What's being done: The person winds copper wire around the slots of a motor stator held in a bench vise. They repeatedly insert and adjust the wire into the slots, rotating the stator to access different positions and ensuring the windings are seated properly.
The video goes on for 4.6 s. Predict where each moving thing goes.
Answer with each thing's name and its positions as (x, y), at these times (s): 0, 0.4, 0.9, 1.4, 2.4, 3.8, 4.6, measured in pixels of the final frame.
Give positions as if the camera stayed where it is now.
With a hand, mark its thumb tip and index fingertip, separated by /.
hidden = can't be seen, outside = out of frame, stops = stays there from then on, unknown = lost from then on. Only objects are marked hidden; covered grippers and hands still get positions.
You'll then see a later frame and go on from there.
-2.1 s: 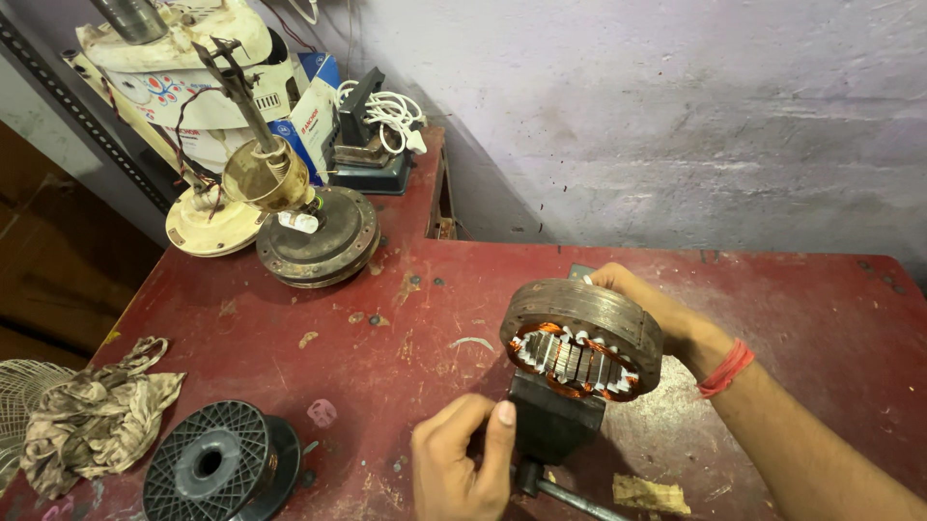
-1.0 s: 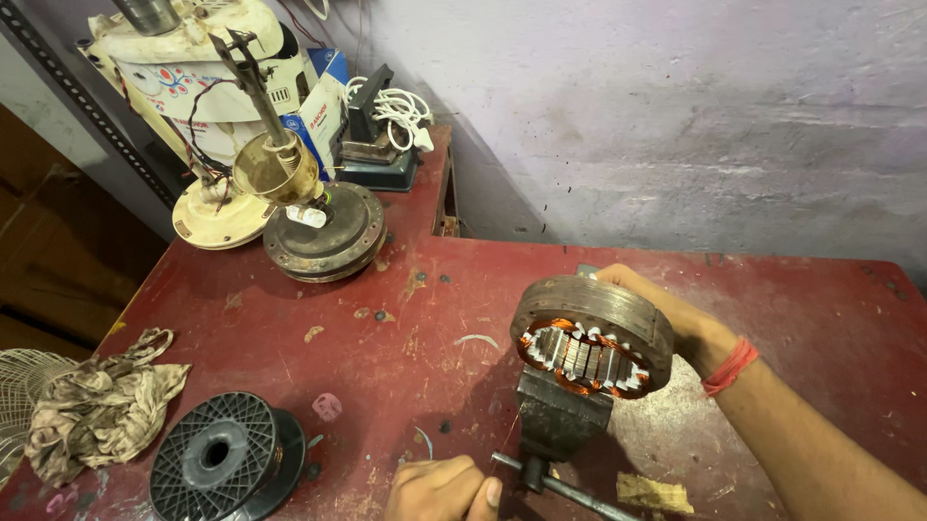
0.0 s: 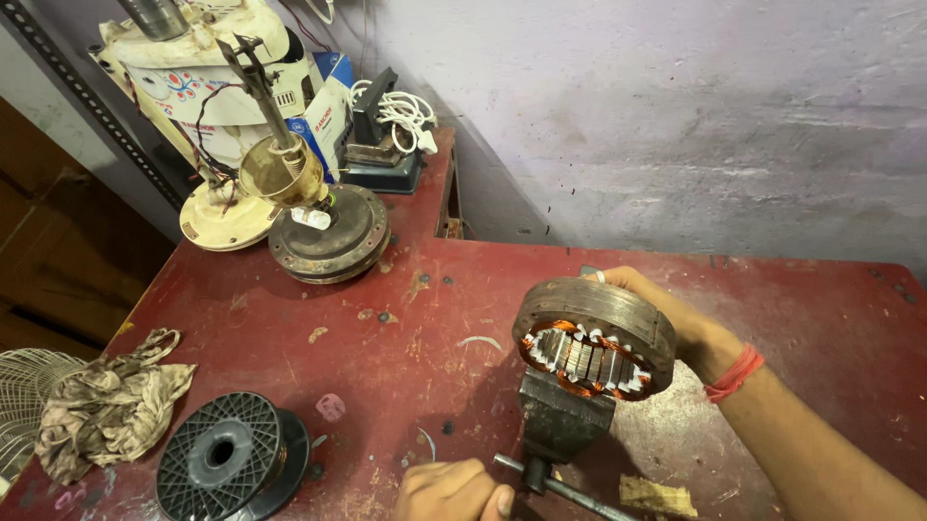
thin copper wire strand: (513, 452) (509, 452) (492, 444) (491, 436) (490, 418) hidden hidden
left hand: (505, 488)/(476, 503) (497, 485)/(465, 506) (472, 478)/(443, 495) (481, 485)/(460, 458) (557, 384)/(566, 295) (542, 377)/(563, 299) (550, 373)/(542, 286)
right hand: (609, 305)/(589, 287) (604, 307)/(590, 292) (607, 305)/(594, 299) (608, 309)/(595, 301) (570, 387)/(644, 303) (560, 377)/(580, 336) (565, 377)/(581, 334)

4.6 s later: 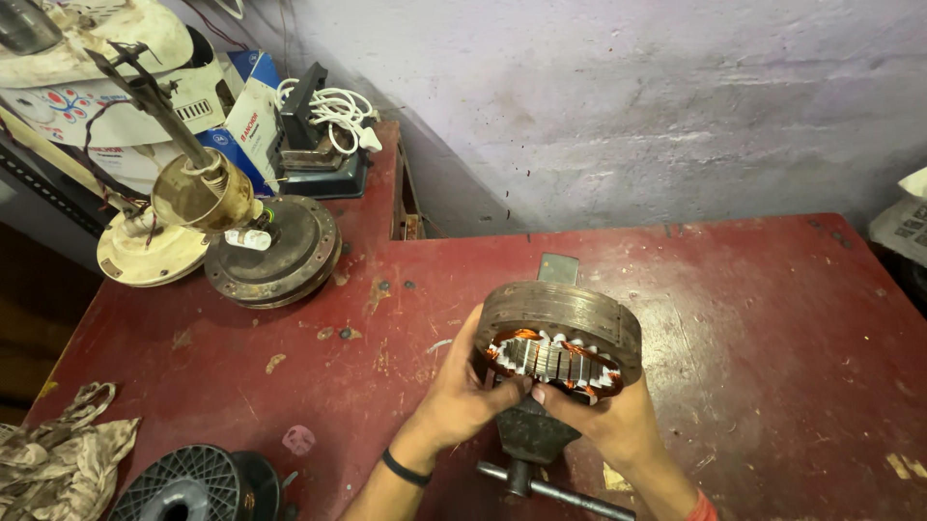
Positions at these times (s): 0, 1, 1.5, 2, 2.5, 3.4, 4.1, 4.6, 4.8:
thin copper wire strand: hidden (485, 403) (496, 448) (545, 400) (540, 387) (527, 388) (552, 409) (531, 410) (534, 396)
left hand: (524, 389)/(504, 296) (487, 384)/(520, 308) (517, 394)/(522, 302) (521, 402)/(523, 303) (478, 400)/(457, 392) (521, 393)/(518, 424) (559, 413)/(546, 407) (543, 442)/(522, 429) (548, 436)/(530, 391)
right hand: (539, 391)/(550, 342) (496, 440)/(488, 409) (506, 473)/(508, 457) (552, 429)/(553, 393) (546, 413)/(552, 356) (724, 355)/(721, 342) (569, 343)/(569, 328) (566, 343)/(571, 310) (568, 340)/(573, 311)

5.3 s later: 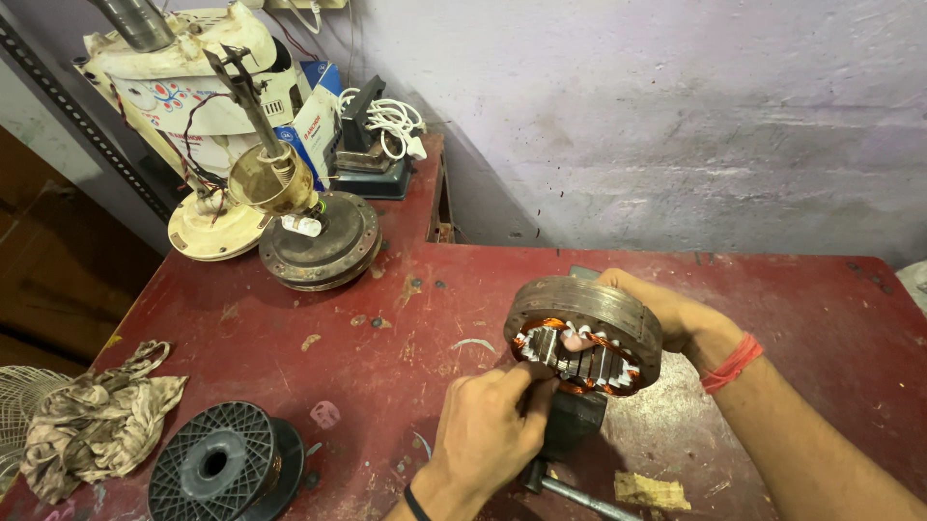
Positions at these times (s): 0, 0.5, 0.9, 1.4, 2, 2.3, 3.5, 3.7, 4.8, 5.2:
thin copper wire strand: (556, 376) (551, 381) (546, 385) (529, 368) (521, 398) (522, 378) (552, 391) (546, 389) (547, 376) (537, 381)
left hand: (550, 386)/(539, 384) (552, 399)/(526, 411) (546, 399)/(545, 385) (538, 363)/(530, 387) (528, 406)/(521, 426) (529, 379)/(515, 357) (543, 407)/(552, 390) (543, 404)/(552, 389) (549, 422)/(551, 407) (535, 436)/(538, 421)
right hand: (596, 322)/(589, 304) (588, 327)/(581, 304) (592, 328)/(582, 306) (592, 321)/(581, 304) (601, 296)/(587, 291) (591, 314)/(586, 294) (583, 288)/(572, 307) (598, 292)/(581, 291) stops

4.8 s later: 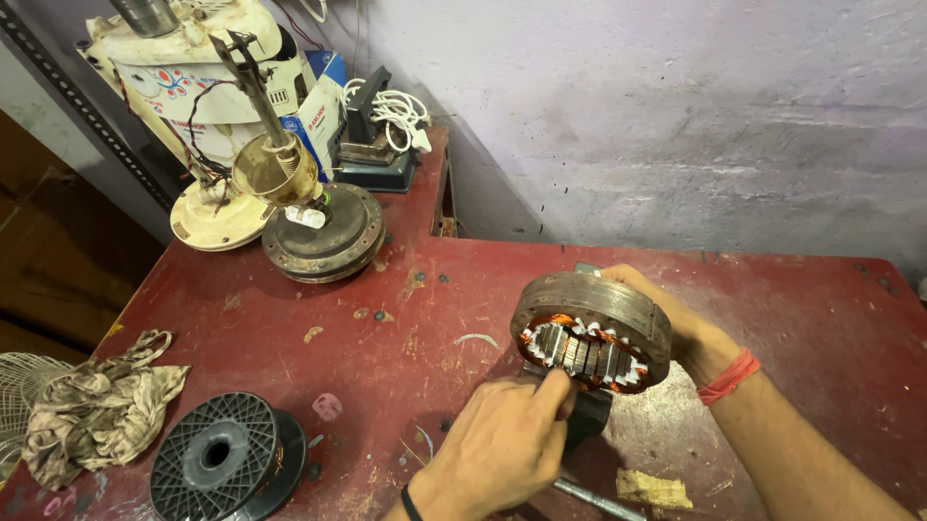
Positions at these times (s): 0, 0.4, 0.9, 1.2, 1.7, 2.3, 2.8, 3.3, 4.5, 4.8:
thin copper wire strand: (565, 373) (553, 378) (542, 375) (533, 375) (493, 386) (436, 403) (436, 403) (436, 403) (538, 335) (521, 336)
left hand: (556, 418)/(559, 403) (542, 431)/(545, 417) (536, 427)/(535, 413) (540, 429)/(520, 418) (542, 375)/(531, 266) (546, 367)/(563, 273) (532, 369)/(558, 288) (534, 359)/(549, 292) (535, 362)/(498, 308) (518, 361)/(506, 370)
right hand: (608, 293)/(590, 288) (609, 293)/(590, 285) (609, 292)/(589, 284) (608, 292)/(589, 288) (608, 292)/(582, 283) (668, 419)/(716, 381) (535, 375)/(574, 327) (539, 373)/(573, 326) (537, 390)/(575, 328) (538, 382)/(577, 325)

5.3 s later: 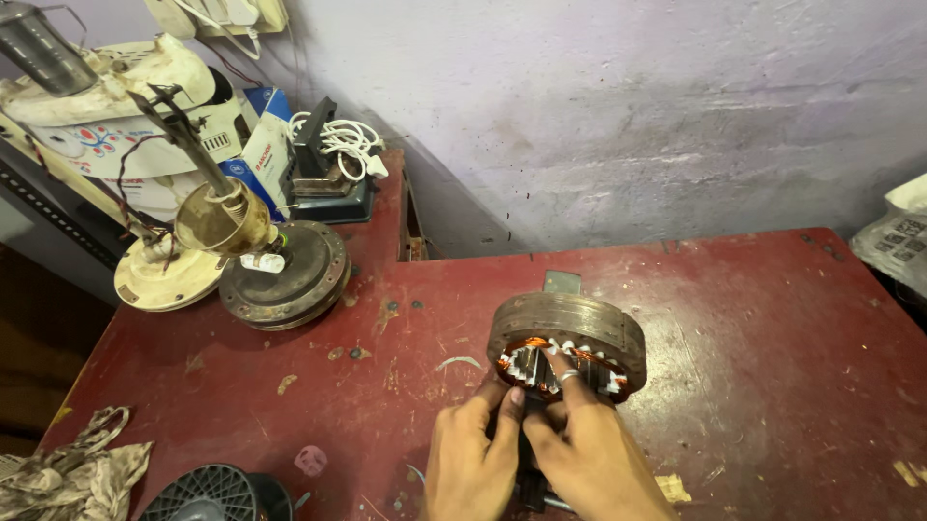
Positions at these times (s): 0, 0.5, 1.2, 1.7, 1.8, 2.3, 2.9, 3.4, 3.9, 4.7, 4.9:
thin copper wire strand: (511, 386) (514, 387) (530, 408) (531, 413) (530, 412) (526, 399) (545, 403) (541, 401) (545, 399) (532, 386) (536, 389)
left hand: (515, 393)/(514, 393) (523, 391)/(518, 417) (530, 398)/(525, 433) (531, 402)/(527, 430) (531, 403)/(525, 433) (539, 414)/(523, 393) (542, 423)/(545, 396) (553, 419)/(541, 408) (547, 409)/(538, 397) (538, 388)/(505, 415) (541, 396)/(510, 410)
right hand: (531, 421)/(557, 348) (740, 370)/(740, 362) (574, 317)/(565, 310) (581, 292)/(568, 295) (579, 298)/(567, 294) (580, 296)/(565, 293) (579, 298)/(565, 298) (578, 302)/(567, 300) stops

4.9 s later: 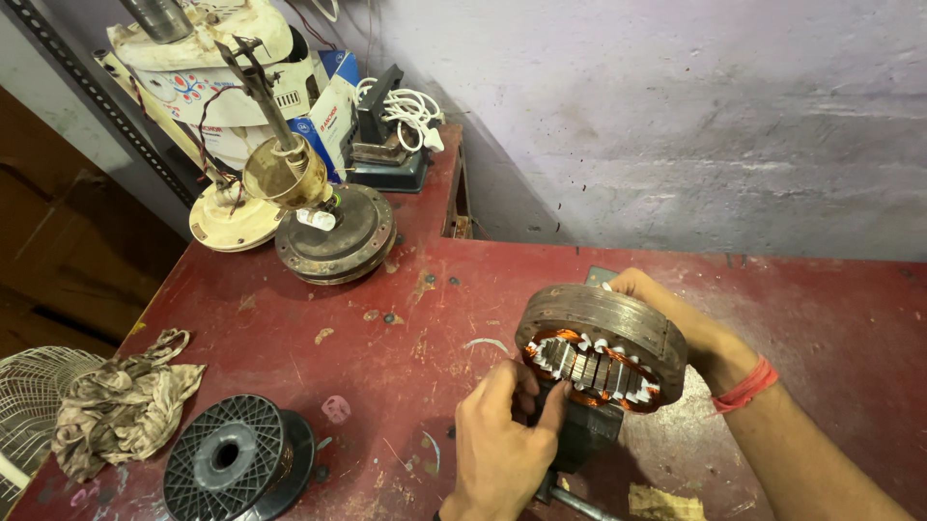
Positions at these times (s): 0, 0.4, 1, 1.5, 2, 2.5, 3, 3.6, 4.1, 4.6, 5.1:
dark metal bench vise: (585, 431) (585, 431) (585, 431) (585, 431) (585, 431) (585, 431) (578, 439) (598, 493) stops
thin copper wire strand: (558, 379) (555, 380) (555, 381) (551, 376) (544, 373) hidden hidden outside outside (543, 419) (548, 415)
left hand: (562, 387)/(529, 395) (558, 388)/(533, 389) (557, 388)/(540, 395) (553, 383)/(540, 397) (548, 376)/(535, 390) (341, 203)/(424, 192) (481, 291)/(556, 285) (353, 287)/(397, 246) (502, 347)/(546, 304) (510, 381)/(562, 318) (518, 383)/(563, 327)
right hand: (620, 303)/(605, 304) (617, 304)/(603, 301) (615, 308)/(604, 303) (615, 301)/(600, 299) (615, 309)/(600, 295) (787, 341)/(735, 296) (684, 375)/(658, 321) (893, 379)/(757, 315) (577, 444)/(597, 427) (545, 421)/(569, 405) (555, 419)/(567, 422)

